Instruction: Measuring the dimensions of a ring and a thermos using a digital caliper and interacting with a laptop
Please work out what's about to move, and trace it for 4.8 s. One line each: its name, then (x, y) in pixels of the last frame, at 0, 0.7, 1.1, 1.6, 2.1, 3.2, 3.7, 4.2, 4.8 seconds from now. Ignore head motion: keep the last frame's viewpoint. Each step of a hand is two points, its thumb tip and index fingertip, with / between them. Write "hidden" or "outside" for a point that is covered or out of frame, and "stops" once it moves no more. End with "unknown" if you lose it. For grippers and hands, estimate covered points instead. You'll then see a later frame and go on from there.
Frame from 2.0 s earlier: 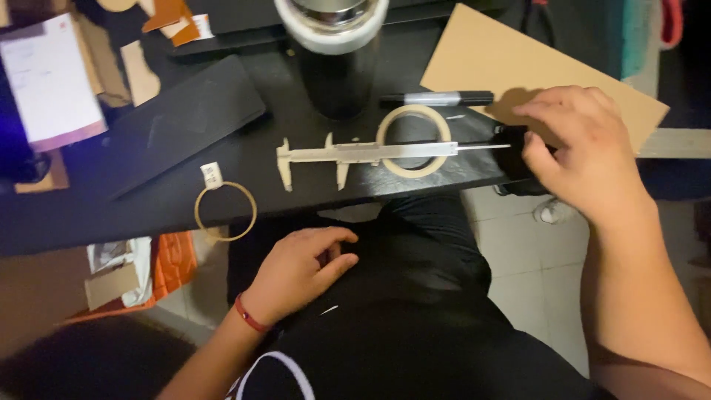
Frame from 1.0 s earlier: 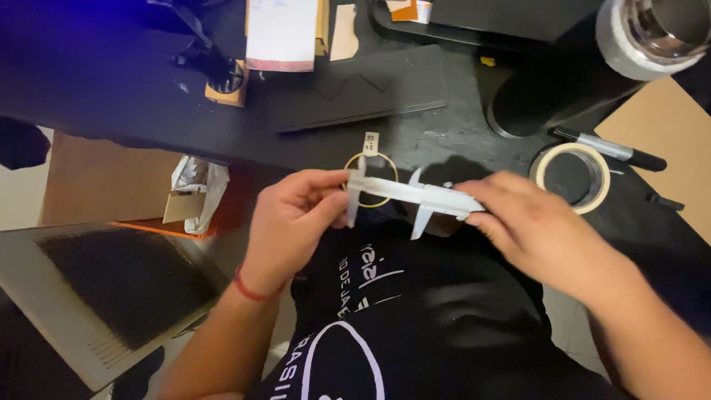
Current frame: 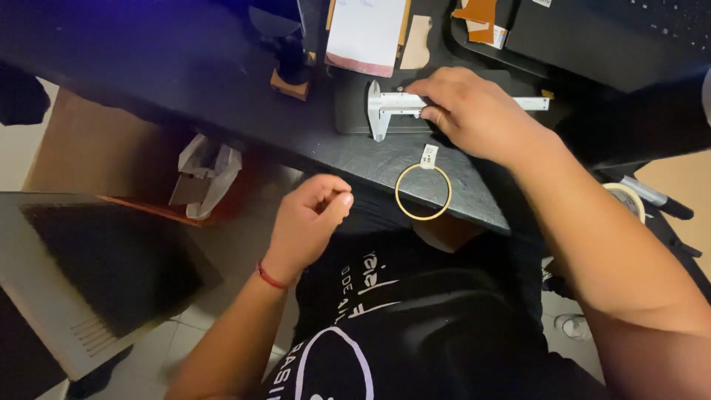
silver metal caliper: (450, 104) (429, 91) stops
thin wooden ring with tag: (423, 191) (423, 191) (423, 191) (424, 191) (429, 195) (499, 236) (494, 217) (478, 200) (478, 200)
left hand: (346, 198)/(350, 198) (362, 205)/(364, 201) (372, 204)/(372, 212) (408, 198)/(403, 215) (411, 204)/(414, 220) (521, 201)/(520, 203) (532, 179)/(520, 184) (502, 151)/(498, 137) (489, 152)/(493, 148)
right hand: (426, 115)/(408, 95) (402, 95)/(393, 80) (436, 102)/(429, 82) (498, 253)/(487, 243) (506, 275)/(496, 267) (525, 247)/(511, 244) (517, 241)/(505, 238) outside outside

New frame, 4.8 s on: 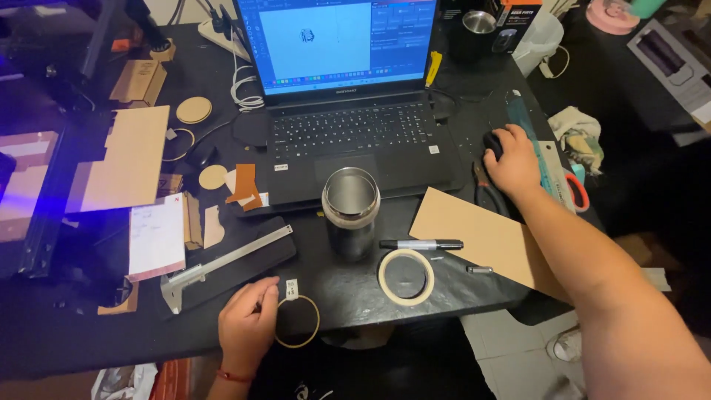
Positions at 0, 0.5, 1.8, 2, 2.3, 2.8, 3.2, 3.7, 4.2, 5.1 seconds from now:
right hand: (490, 152)/(496, 133) (487, 153)/(491, 136) (487, 153)/(492, 136) (486, 153)/(491, 135) (487, 154)/(493, 132) (488, 156)/(490, 138) (488, 155)/(488, 140) (488, 155)/(488, 139) (487, 153)/(490, 134) (426, 131)/(411, 120)

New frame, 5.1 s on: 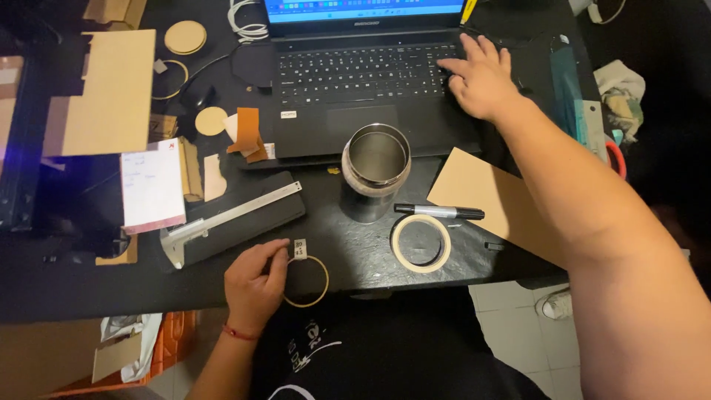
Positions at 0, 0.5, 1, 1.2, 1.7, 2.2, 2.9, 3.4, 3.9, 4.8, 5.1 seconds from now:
black steel thermos: (373, 176) (373, 176) (357, 185) (358, 184) (363, 187) stops
left hand: (281, 250)/(287, 243) (380, 226)/(327, 143) (384, 223)/(344, 159) (383, 224)/(341, 158) (393, 225)/(346, 155) (387, 228)/(350, 161) (384, 232)/(350, 160) (349, 234)/(351, 163) (316, 145)/(304, 113) (338, 125)/(307, 87) (346, 118)/(318, 83)
right hand: (457, 76)/(439, 62) (490, 131)/(486, 106) (520, 118)/(528, 91) (525, 120)/(530, 92) (524, 120)/(531, 94) (522, 120)/(528, 92) (523, 120)/(527, 92) (524, 119)/(527, 92) (524, 119)/(527, 92) (524, 121)/(535, 84) (524, 120)/(536, 86)

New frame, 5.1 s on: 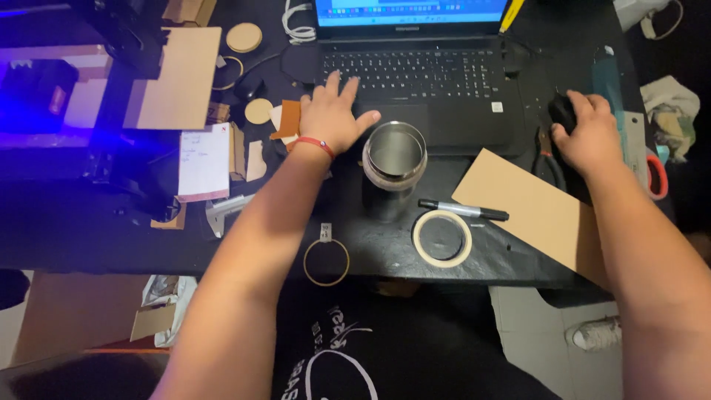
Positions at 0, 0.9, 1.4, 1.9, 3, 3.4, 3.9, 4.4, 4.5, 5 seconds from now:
left hand: (378, 113)/(355, 80) (383, 111)/(355, 82) (380, 112)/(354, 83) (379, 113)/(355, 81) (387, 110)/(367, 67) (345, 150)/(323, 99) (302, 238)/(298, 221) (294, 251)/(300, 245) (300, 251)/(302, 245) (313, 278)/(309, 275)
right hand: (556, 127)/(571, 93) (554, 124)/(565, 97) (554, 125)/(565, 96) (554, 125)/(565, 95) (554, 125)/(565, 96) (556, 127)/(563, 98) (556, 127)/(564, 99) (549, 119)/(563, 84) (542, 125)/(557, 94) (507, 248)/(505, 240)

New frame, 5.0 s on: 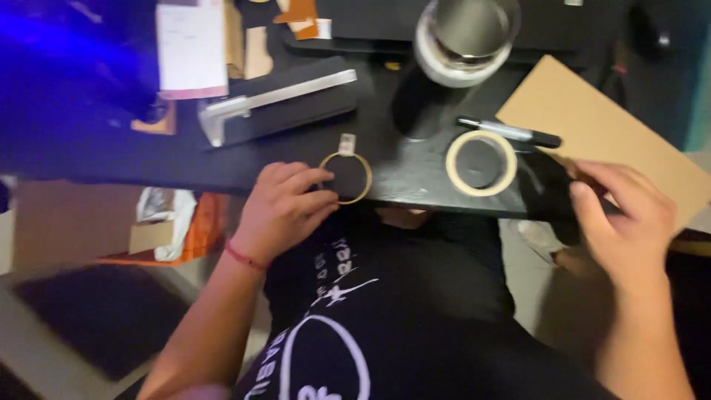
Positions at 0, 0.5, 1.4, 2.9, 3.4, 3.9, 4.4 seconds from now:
silver metal caliper: (278, 96) (279, 101) (408, 201) (604, 261) (534, 289) (545, 335) outside
black steel thermos: (450, 67) (450, 67) (450, 67) (425, 239) (391, 263) (364, 314) (326, 381)
left hand: (336, 200)/(331, 196) (258, 105)/(263, 105) (450, 279)/(453, 272) (437, 284)/(425, 200) (402, 317)/(391, 229) (365, 375)/(374, 281) outside/(338, 338)
right hand: (573, 177)/(572, 166) (440, 244)/(429, 235) (440, 280)/(453, 296) (589, 298)/(588, 275) (511, 291)/(515, 271) (517, 326)/(528, 279) outside/(497, 399)

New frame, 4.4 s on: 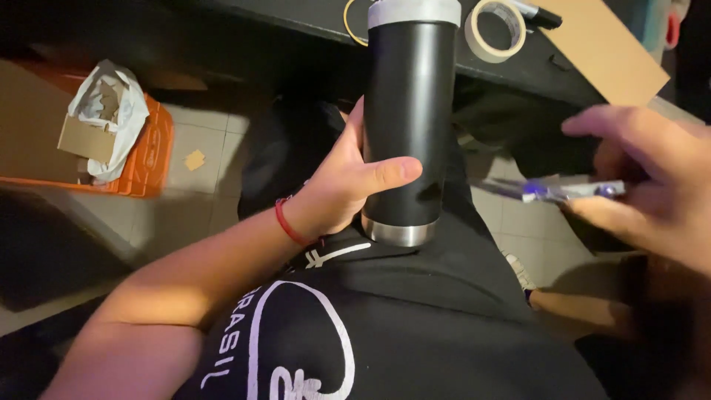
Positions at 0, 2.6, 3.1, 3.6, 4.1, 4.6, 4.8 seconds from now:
silver metal caliper: (572, 190) (595, 75) (518, 106) (476, 135) (469, 156) (470, 162) (469, 164)
black steel thermos: (408, 113) (424, 130) (436, 135) (437, 138) (433, 137) stops
left hand: (416, 167)/(410, 93) (426, 175)/(419, 101) (434, 186)/(428, 108) (339, 131)/(426, 117) (343, 133)/(415, 108) (349, 135)/(412, 110) (350, 139)/(416, 115)
right hand: (563, 200)/(575, 129) (685, 106)/(685, 92) (607, 119)/(590, 29) (576, 132)/(526, 97) (544, 147)/(527, 121) (529, 157)/(534, 148) (535, 149)/(534, 155)

